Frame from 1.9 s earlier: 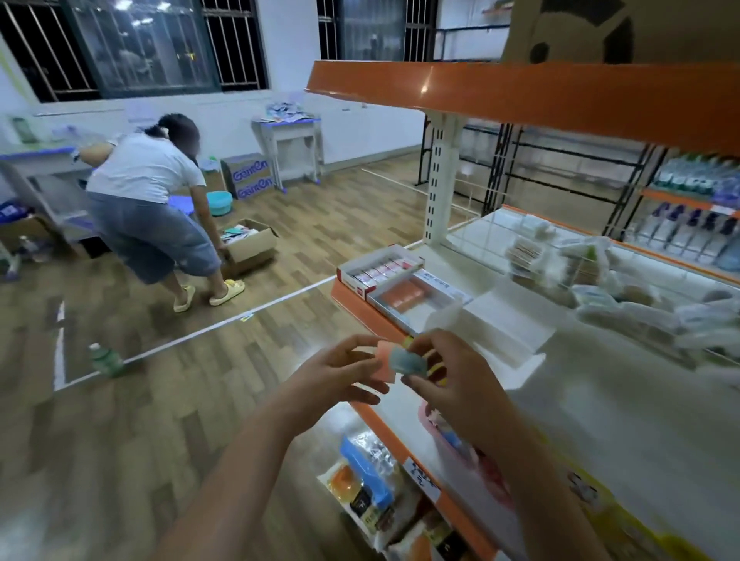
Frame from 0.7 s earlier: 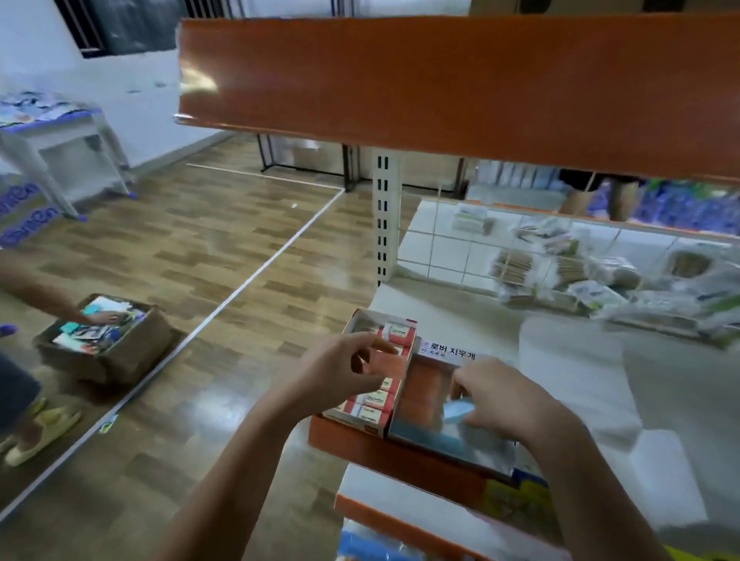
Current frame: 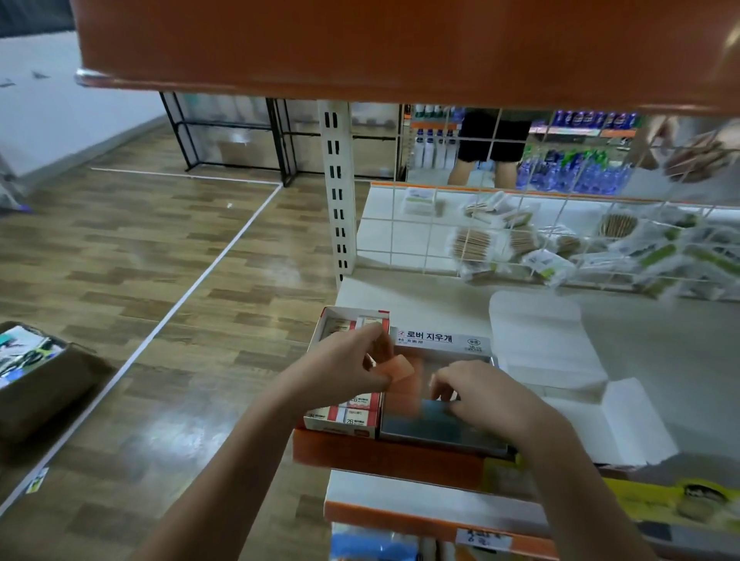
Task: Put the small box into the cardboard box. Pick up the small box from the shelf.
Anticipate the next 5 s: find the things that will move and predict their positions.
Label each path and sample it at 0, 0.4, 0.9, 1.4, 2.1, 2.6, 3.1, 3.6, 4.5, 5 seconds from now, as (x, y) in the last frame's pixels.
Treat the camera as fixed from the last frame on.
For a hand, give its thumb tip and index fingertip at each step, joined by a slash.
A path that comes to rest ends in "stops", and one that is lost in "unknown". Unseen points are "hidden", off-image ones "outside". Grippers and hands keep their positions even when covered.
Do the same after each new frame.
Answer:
orange eraser: (395, 369) (433, 365) (454, 384) (439, 388) hidden hidden hidden hidden hidden hidden
left hand: (396, 376)/(396, 358) (431, 372)/(428, 356) (462, 382)/(462, 366) (437, 375)/(450, 372) (684, 372)/(691, 350) outside outside outside outside outside
right hand: (440, 400)/(427, 391) (444, 385)/(433, 370) (491, 390)/(502, 369) (491, 396)/(505, 371) (666, 387)/(674, 366) outside outside outside outside outside

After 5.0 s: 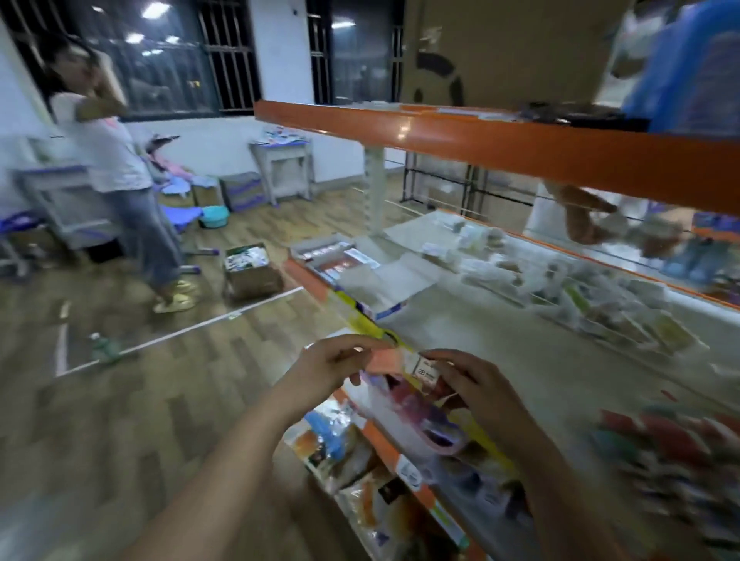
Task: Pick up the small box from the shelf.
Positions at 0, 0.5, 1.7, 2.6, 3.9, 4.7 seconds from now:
orange eraser: (384, 361) (279, 309) (311, 225) (318, 223) (353, 262) (353, 263)
small red and white eraser box: (423, 371) (312, 306) (332, 234) stops
left hand: (367, 355)/(388, 347) (271, 317)/(281, 299) (311, 232)/(313, 221) (316, 229)/(322, 219) (355, 266)/(368, 256) (357, 260)/(367, 266)
right hand: (437, 364)/(420, 361) (306, 316)/(300, 301) (329, 236)/(333, 233) (334, 237)/(340, 235) (353, 265)/(366, 268) (351, 263)/(363, 268)

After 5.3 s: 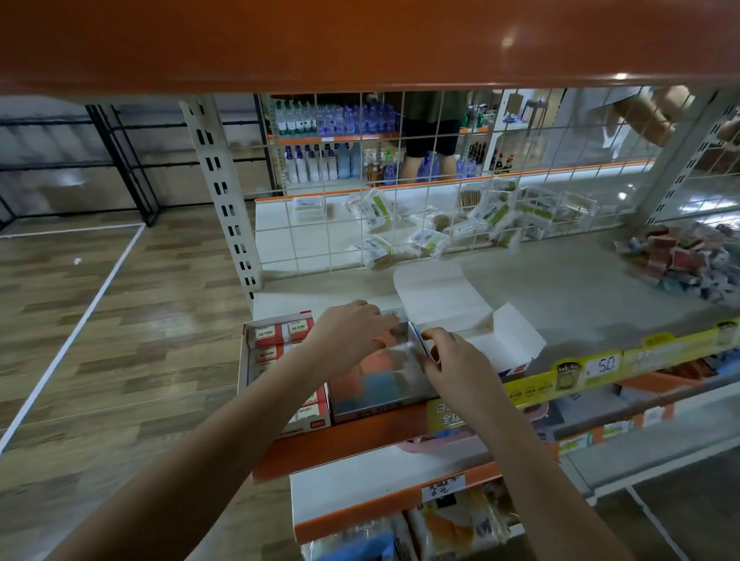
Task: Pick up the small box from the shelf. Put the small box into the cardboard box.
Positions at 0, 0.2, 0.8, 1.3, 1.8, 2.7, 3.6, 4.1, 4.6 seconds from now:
left hand: (389, 332)/(396, 316) (387, 330)/(394, 322) (381, 329)/(383, 333) (367, 338)/(377, 340) (418, 306)/(415, 312) outside outside outside outside
right hand: (416, 348)/(419, 329) (416, 348)/(419, 332) (417, 350)/(417, 332) (411, 348)/(416, 333) (477, 320)/(479, 308) outside outside outside outside

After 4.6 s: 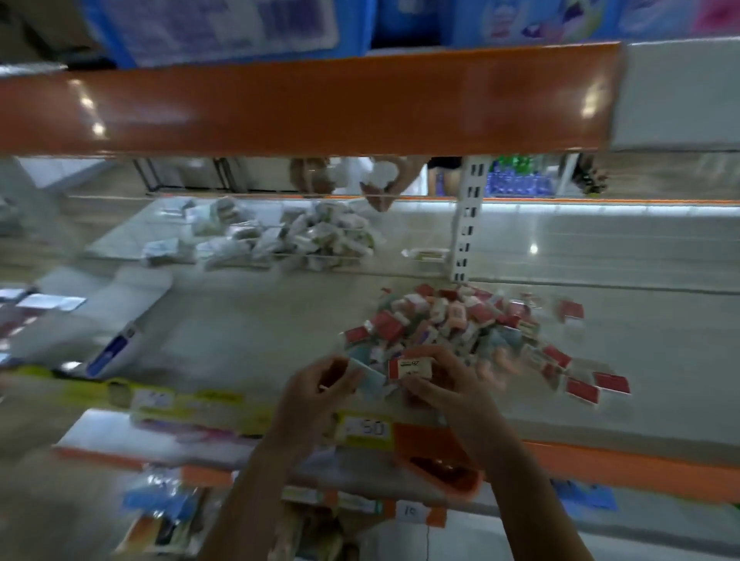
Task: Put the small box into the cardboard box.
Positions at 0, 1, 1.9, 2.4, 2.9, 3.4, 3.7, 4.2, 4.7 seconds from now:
light blue eraser: (367, 376) outside outside outside outside outside outside hidden hidden
small red and white eraser box: (412, 368) outside outside outside stops
left hand: (366, 363)/(363, 376) outside outside outside outside outside (1, 334)/(4, 314) (9, 358)/(37, 349) (31, 351)/(48, 352)
right hand: (403, 381)/(403, 359) outside outside outside outside (34, 307)/(64, 299) (34, 319)/(67, 304) (28, 320)/(50, 325) (31, 320)/(45, 330)

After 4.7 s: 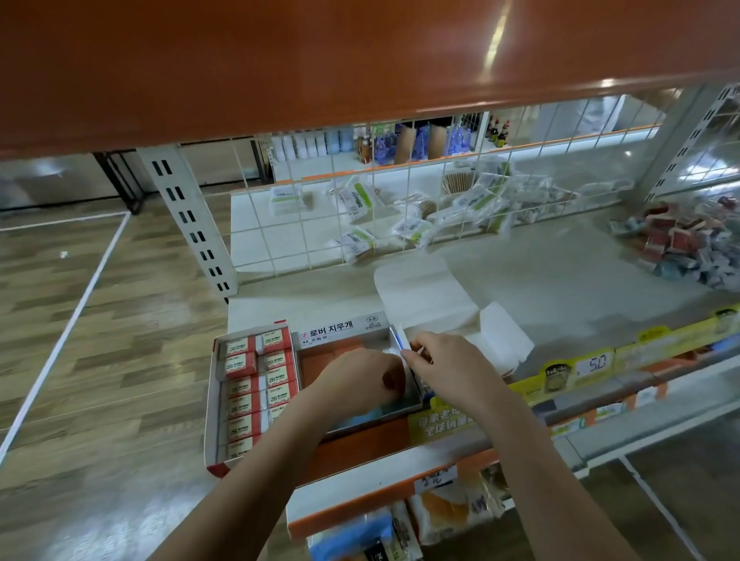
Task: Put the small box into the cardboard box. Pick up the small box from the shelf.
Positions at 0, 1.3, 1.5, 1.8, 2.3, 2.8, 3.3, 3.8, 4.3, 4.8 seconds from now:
small red and white eraser box: hidden hidden hidden hidden hidden outside outside (716, 352) (492, 471) (258, 401)
small red and white eraser box: hidden hidden hidden hidden hidden outside outside (730, 331) (538, 410) (307, 348)
left hand: (396, 385)/(394, 383) outside outside outside outside outside outside (734, 366)/(699, 340) (502, 480)/(476, 452) (265, 417)/(247, 391)
right hand: (400, 345)/(409, 353) outside outside outside outside outside outside (721, 341)/(722, 332) (537, 429)/(534, 404) (309, 358)/(291, 343)

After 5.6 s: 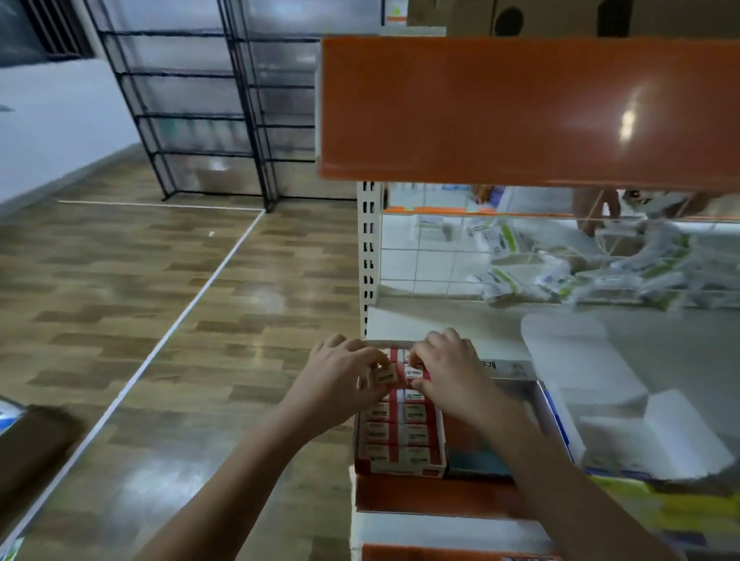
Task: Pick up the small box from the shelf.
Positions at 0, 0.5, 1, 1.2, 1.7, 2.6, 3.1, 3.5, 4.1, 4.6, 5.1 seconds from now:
left hand: (394, 384)/(392, 357) (389, 385)/(386, 368) (402, 373)/(393, 359) (459, 361)/(453, 347) outside outside outside outside outside outside outside
right hand: (403, 369)/(405, 349) (411, 374)/(414, 347) (421, 372)/(425, 353) (471, 377)/(465, 349) outside outside outside outside outside outside outside

